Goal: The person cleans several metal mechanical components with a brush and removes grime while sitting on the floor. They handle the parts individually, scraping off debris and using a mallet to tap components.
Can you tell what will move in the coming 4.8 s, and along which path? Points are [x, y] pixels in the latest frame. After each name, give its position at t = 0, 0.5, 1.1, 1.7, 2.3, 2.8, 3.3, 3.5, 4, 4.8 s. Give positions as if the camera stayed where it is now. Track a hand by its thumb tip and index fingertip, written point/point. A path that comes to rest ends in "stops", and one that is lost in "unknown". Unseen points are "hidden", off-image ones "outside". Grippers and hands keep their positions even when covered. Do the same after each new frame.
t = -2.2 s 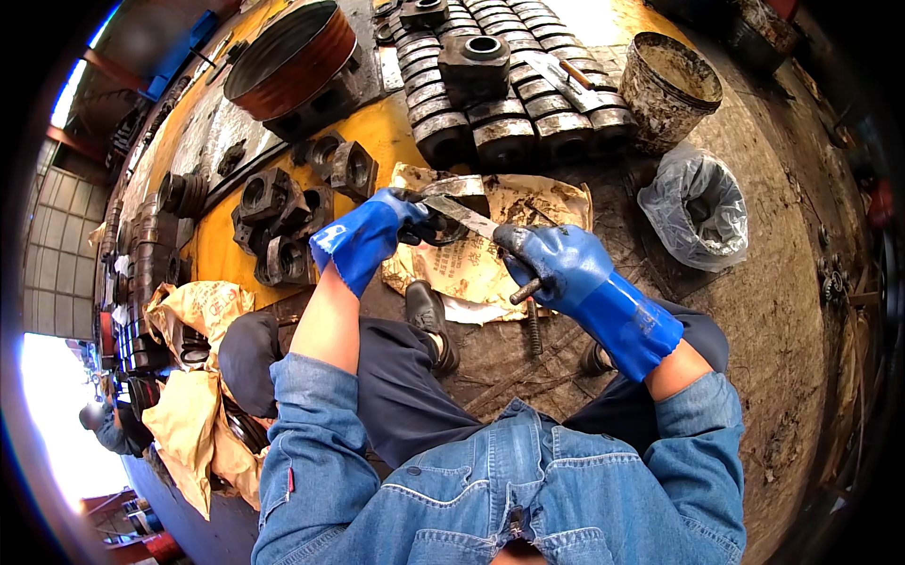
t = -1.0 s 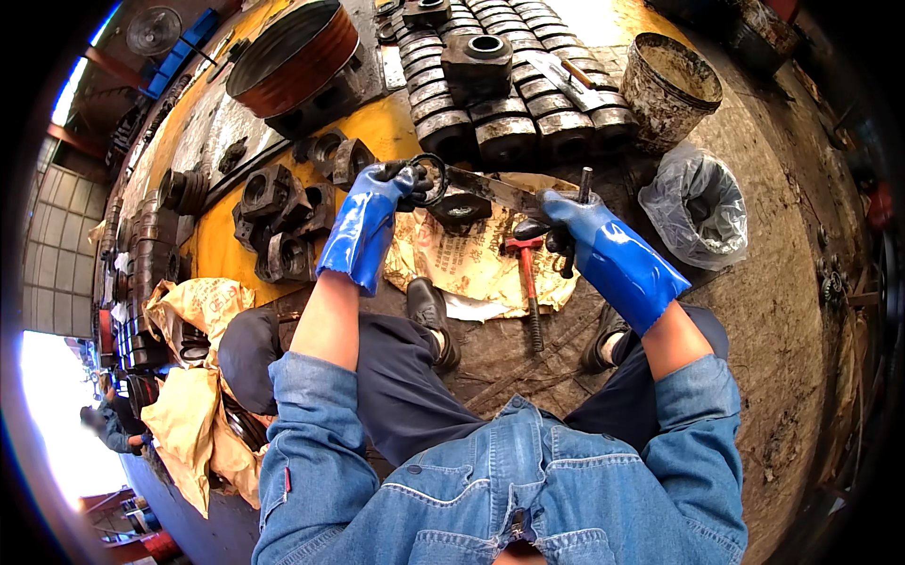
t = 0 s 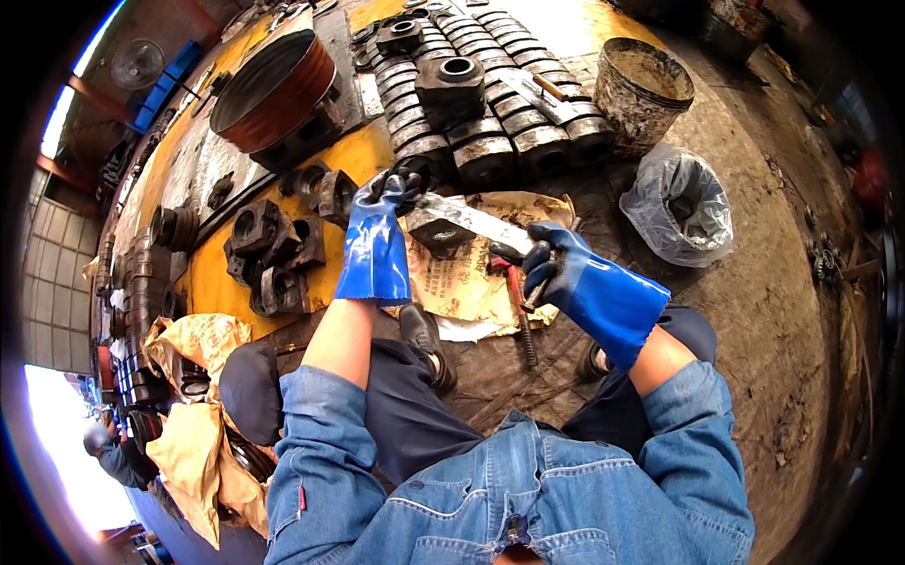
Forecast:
flat metal scraper with T-handle: [484, 226] [675, 220] [616, 207] [505, 192] [678, 90] [577, 183] [444, 183] [417, 197] [419, 211] [437, 209]
black seal ring: [412, 181] [425, 207] [422, 204] [469, 189] hidden hidden hidden hidden hidden hidden
square metal bearing housing: [440, 230] [440, 230] [440, 230] [440, 230] [440, 230] [440, 230] [440, 230] [393, 189] [418, 228] [421, 246]
left hand: [398, 174]/[406, 168] [409, 207]/[409, 199] [405, 197]/[406, 193] [454, 198]/[481, 219] [422, 186]/[435, 195] [376, 203]/[386, 206] [430, 235]/[443, 244] [441, 231]/[456, 233] [457, 257]/[463, 257] [408, 249]/[409, 250]
right hand: [530, 224]/[536, 236] [659, 227]/[663, 234] [609, 223]/[611, 232] [584, 194]/[567, 214] [708, 72]/[700, 76] [556, 196]/[556, 213] [467, 190]/[464, 185] [435, 200]/[430, 198] [427, 217]/[432, 212] [447, 228]/[452, 222]

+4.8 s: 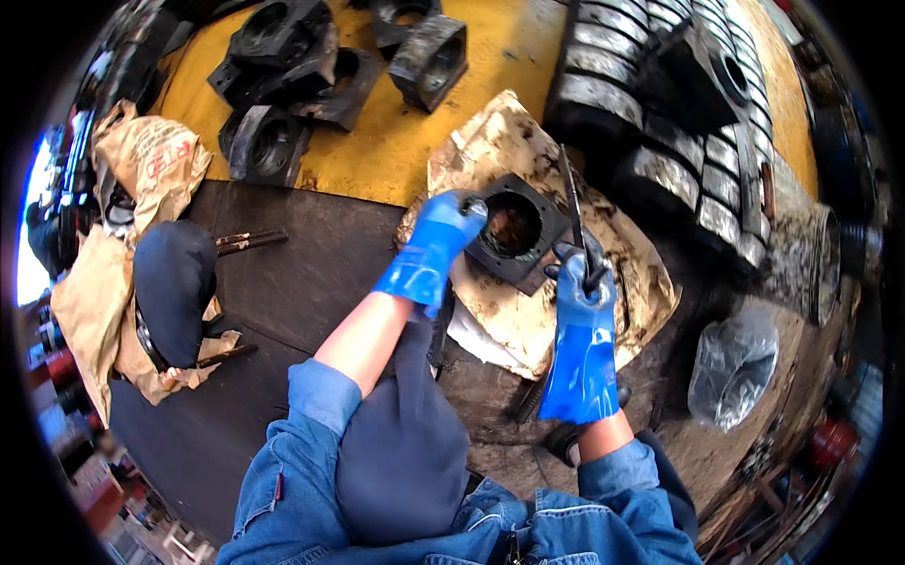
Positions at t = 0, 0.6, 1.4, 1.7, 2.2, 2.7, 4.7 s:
flat metal scraper with T-handle: [573, 205] [555, 201] [475, 191] [485, 186] [491, 179] [501, 174] [509, 177]
red mallet with black grip: [529, 401] [529, 401] [529, 401] [529, 401] [529, 401] [529, 401] [550, 354]
bent metal rod with loop handle: [627, 319] [627, 319] [627, 319] [618, 319] [625, 318] [645, 319] [581, 273]
left hand: [481, 203]/[478, 198] [520, 215]/[541, 228] [441, 188]/[436, 178] [452, 190]/[451, 169] [460, 181]/[466, 163] [459, 169]/[471, 160] [495, 162]/[485, 153]
right hand: [571, 248]/[576, 234] [537, 280]/[566, 250] [591, 328]/[595, 335] [601, 332]/[598, 340] [607, 327]/[606, 323] [617, 324]/[629, 318] [528, 358]/[534, 354]

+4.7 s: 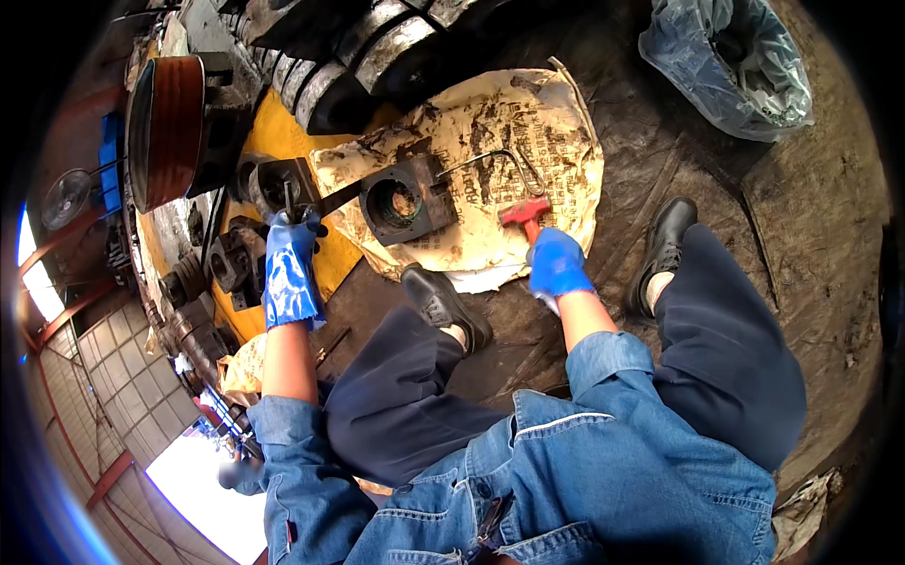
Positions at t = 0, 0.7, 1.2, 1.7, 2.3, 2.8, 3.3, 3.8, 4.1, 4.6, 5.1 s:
red mallet with black grip: [534, 236] [544, 264] stops
bent metal rod with loop handle: [498, 153] [501, 150] [497, 156] [438, 180] [472, 168] [488, 162] [466, 171] [515, 173] [506, 181] [496, 185] [497, 188]
right hand: [530, 253]/[542, 243] [533, 190]/[549, 179] [509, 186]/[529, 185] [462, 190]/[462, 205] [482, 177]/[476, 184] [495, 169]/[488, 176] [483, 188]/[479, 194] [532, 182]/[525, 185] [522, 190]/[514, 195] [500, 204]/[490, 209] [511, 198]/[498, 205]

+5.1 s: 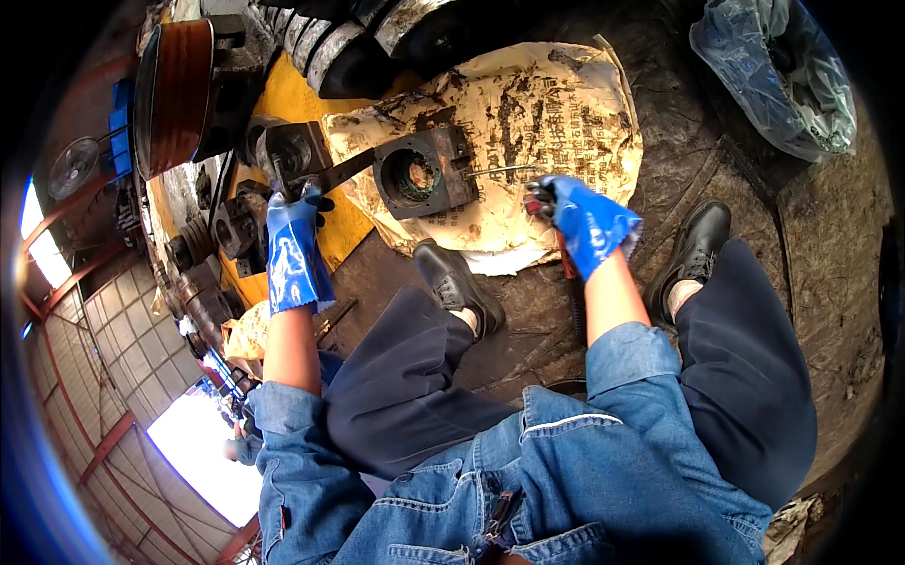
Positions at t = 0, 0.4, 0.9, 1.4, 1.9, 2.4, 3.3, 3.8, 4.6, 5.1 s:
flat metal scraper with T-handle: [344, 171] [343, 172] [345, 170] [347, 169] [357, 169] [410, 180] [495, 202] [495, 206] [479, 185] [482, 173]
bent metal rod with loop handle: [522, 168] [519, 169] [481, 175] [598, 117] [594, 98] stops
left hand: [317, 180]/[315, 181] [320, 179]/[317, 178] [323, 179]/[322, 179] [321, 179]/[318, 181] [332, 170]/[342, 182] [418, 252]/[417, 244] [293, 287]/[315, 263] [324, 256]/[341, 238] [351, 234]/[359, 220] [352, 235]/[358, 219]
right hand: [536, 180]/[522, 187] [533, 180]/[521, 184] [496, 188]/[486, 201] [597, 131]/[586, 130] [542, 128]/[575, 110] [409, 279]/[439, 227] [517, 228]/[518, 216] [513, 233]/[510, 217] [494, 213]/[503, 201] [492, 204]/[499, 199]

